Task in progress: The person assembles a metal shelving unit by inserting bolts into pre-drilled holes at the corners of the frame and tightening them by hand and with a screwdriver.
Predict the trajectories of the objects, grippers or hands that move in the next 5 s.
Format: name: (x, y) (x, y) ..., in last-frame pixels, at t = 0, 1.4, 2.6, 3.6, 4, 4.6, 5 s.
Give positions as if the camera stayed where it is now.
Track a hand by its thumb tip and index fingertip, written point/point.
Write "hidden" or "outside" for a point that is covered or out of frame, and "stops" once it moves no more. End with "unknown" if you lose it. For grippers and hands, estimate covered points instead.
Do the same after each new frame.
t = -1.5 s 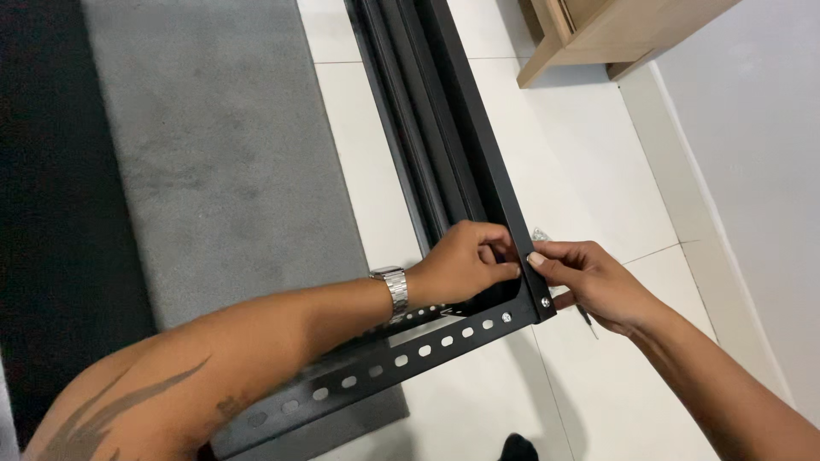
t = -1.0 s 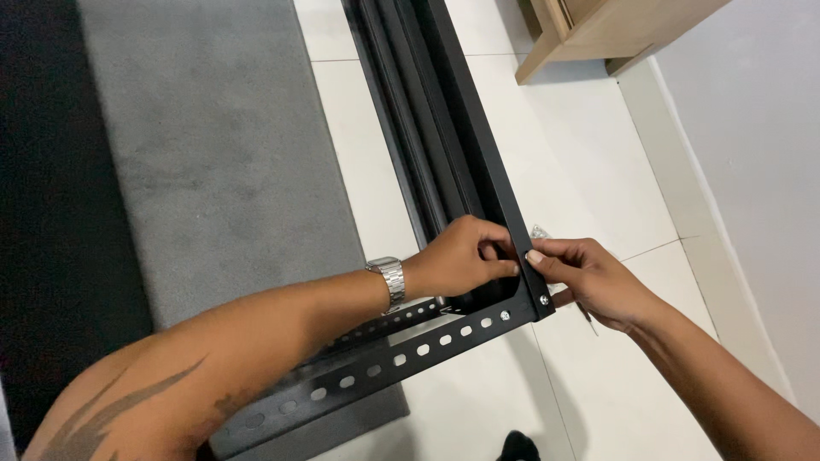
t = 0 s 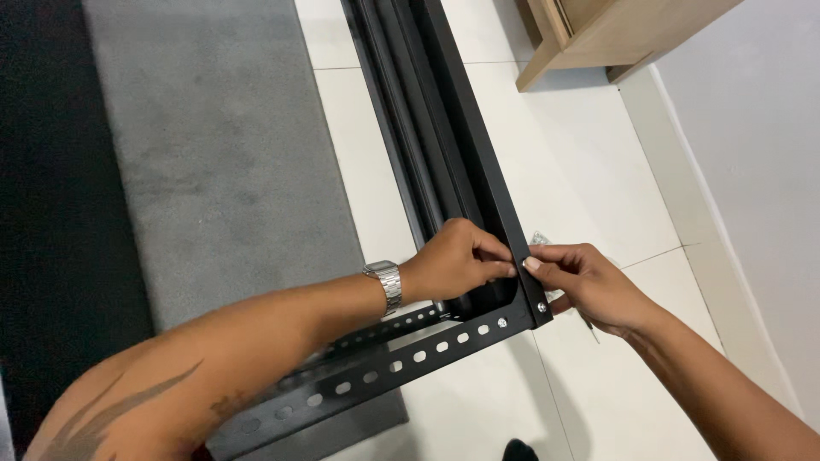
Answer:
left hand: (515, 267)/(521, 261) (511, 281)/(517, 264) (512, 270)/(520, 261) (512, 268)/(520, 263) (516, 267)/(521, 257) (514, 266)/(519, 259) (504, 262)/(502, 272)
right hand: (520, 264)/(504, 254) (518, 263)/(503, 255) (519, 263)/(502, 256) (521, 264)/(504, 256) (518, 263)/(500, 256) (521, 262)/(504, 253) (611, 290)/(612, 300)

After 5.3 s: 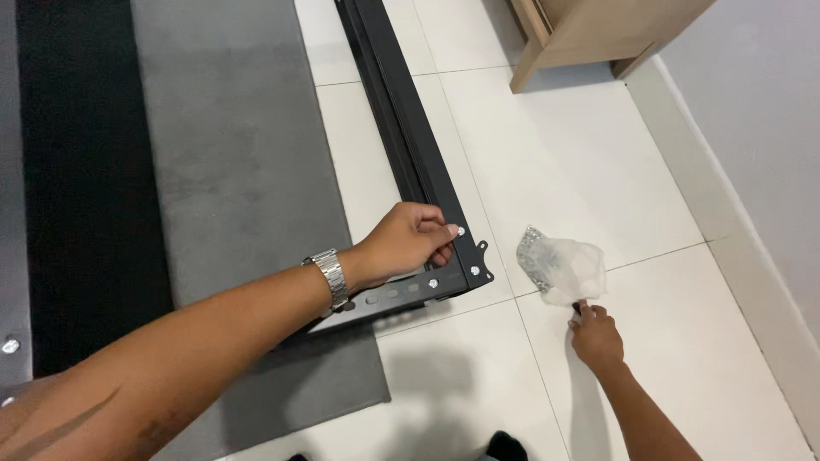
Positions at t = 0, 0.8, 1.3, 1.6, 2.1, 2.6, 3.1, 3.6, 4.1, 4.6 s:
small black-handled screwdriver: (578, 311) (488, 330) (507, 323) (505, 221) (505, 229) (495, 217) (489, 224) (483, 231) stops
left hand: (454, 232)/(453, 243) (458, 226)/(447, 245) (461, 227)/(450, 242) (459, 223)/(451, 240) (449, 211)/(420, 153) (450, 209)/(420, 151) (449, 225)/(459, 238) (455, 237)/(453, 249) (457, 238)/(455, 248) (456, 240)/(470, 241)
right hand: (572, 321)/(584, 307) (494, 327)/(495, 330) (521, 315)/(499, 312) (506, 226)/(514, 231) (504, 240)/(505, 234) (494, 224)/(499, 216) (522, 224)/(521, 233) (516, 226)/(518, 243) (491, 240)/(512, 240) (507, 237)/(523, 251)

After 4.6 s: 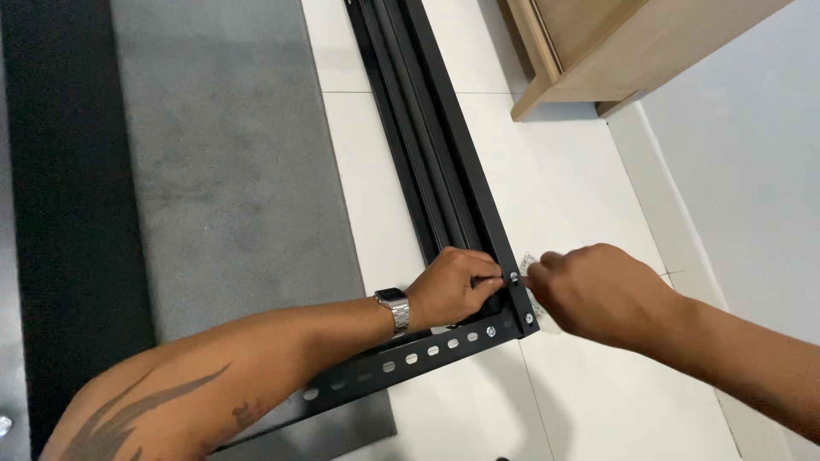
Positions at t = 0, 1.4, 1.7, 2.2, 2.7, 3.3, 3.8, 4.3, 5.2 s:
small black-handled screwdriver: (536, 278) (533, 278) (531, 277) (531, 277) (536, 280) (530, 280) (531, 281) (539, 309) (520, 321)
left hand: (498, 279)/(511, 281) (499, 280)/(478, 294) (501, 281)/(499, 292) (502, 280)/(480, 295) (499, 282)/(514, 284) (497, 285)/(511, 287) (501, 284)/(512, 291) (485, 303)/(483, 318) (481, 331)/(498, 330)
right hand: (555, 282)/(570, 297) (572, 271)/(562, 284) (540, 274)/(567, 296) (578, 267)/(556, 275) (552, 283)/(566, 298) (535, 281)/(548, 298) (538, 279)/(559, 300) (547, 324)/(555, 329) (545, 318)/(550, 331)

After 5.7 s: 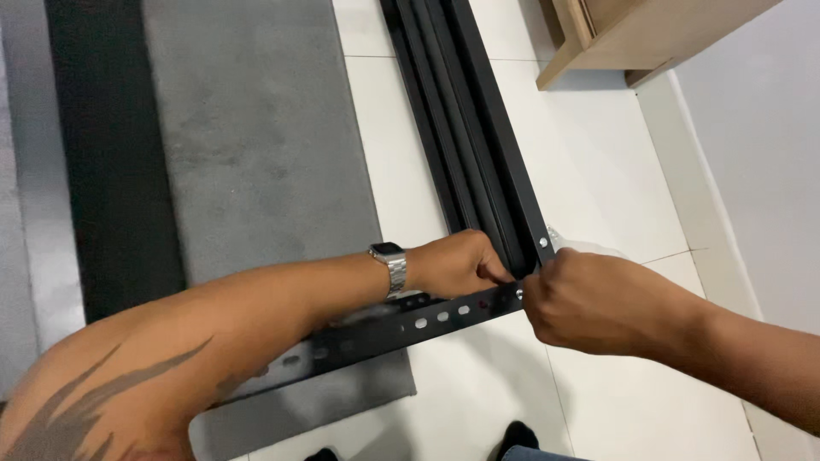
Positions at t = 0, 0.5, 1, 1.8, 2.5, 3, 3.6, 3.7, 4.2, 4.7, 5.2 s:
small black-handled screwdriver: (534, 293) (548, 296) (538, 293) (598, 288) (588, 287) (589, 286) (588, 284) (590, 282) (591, 296) (583, 284) (572, 281)
left hand: (506, 291)/(520, 296) (510, 290)/(521, 309) (504, 288)/(518, 296) (525, 273)/(534, 272) (507, 280)/(537, 280) (543, 264)/(531, 280) (566, 304)/(530, 279) (576, 309)/(533, 280) (566, 305)/(540, 287) (556, 302)/(542, 291) (558, 300)/(530, 281)
right hand: (574, 281)/(586, 314) (548, 298)/(549, 317) (578, 297)/(579, 316) (581, 279)/(572, 303) (591, 270)/(579, 298) (589, 266)/(583, 292) (595, 260)/(583, 291) (595, 257)/(584, 292) (585, 302)/(585, 314) (588, 286)/(613, 294) (613, 278)/(607, 293)

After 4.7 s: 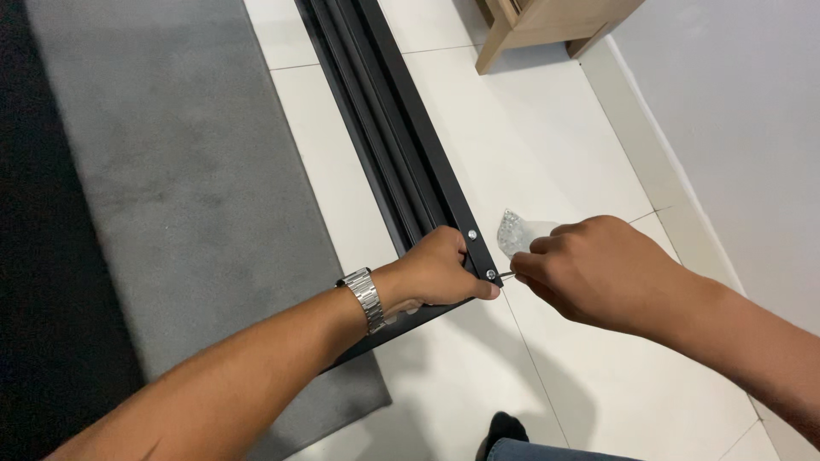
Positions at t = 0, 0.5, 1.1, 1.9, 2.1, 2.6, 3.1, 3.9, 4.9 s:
left hand: (498, 294)/(481, 285) (500, 292)/(467, 277) (496, 292)/(484, 283) (497, 296)/(480, 278) (498, 298)/(477, 278) (499, 295)/(477, 277) (499, 296)/(478, 277) (494, 293)/(479, 274) (497, 297)/(476, 264)
right hand: (528, 273)/(553, 277) (552, 261)/(548, 277) (516, 265)/(544, 284) (538, 288)/(559, 302) (517, 279)/(545, 304) (528, 275)/(546, 293) (530, 279)/(548, 304) (532, 272)/(539, 281) (528, 275)/(547, 296)

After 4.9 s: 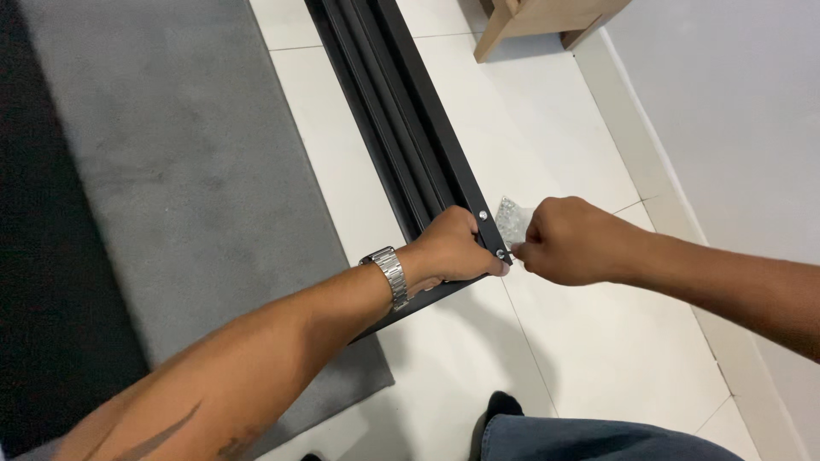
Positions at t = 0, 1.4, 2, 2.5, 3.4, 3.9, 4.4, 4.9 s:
small black-handled screwdriver: (520, 248) (521, 248) (522, 249) (521, 255) (520, 252) (531, 251) (552, 306) (555, 296)
left hand: (503, 273)/(480, 243) (501, 269)/(478, 243) (503, 269)/(477, 239) (503, 270)/(479, 242) (504, 270)/(483, 240) (503, 270)/(481, 248) (466, 246)/(458, 246) (473, 291)/(443, 266)
right hand: (534, 251)/(552, 272) (528, 243)/(557, 263) (530, 245)/(542, 266) (532, 254)/(551, 277) (538, 245)/(542, 258) (529, 251)/(540, 270) (551, 315)/(545, 304) (467, 260)/(474, 244)

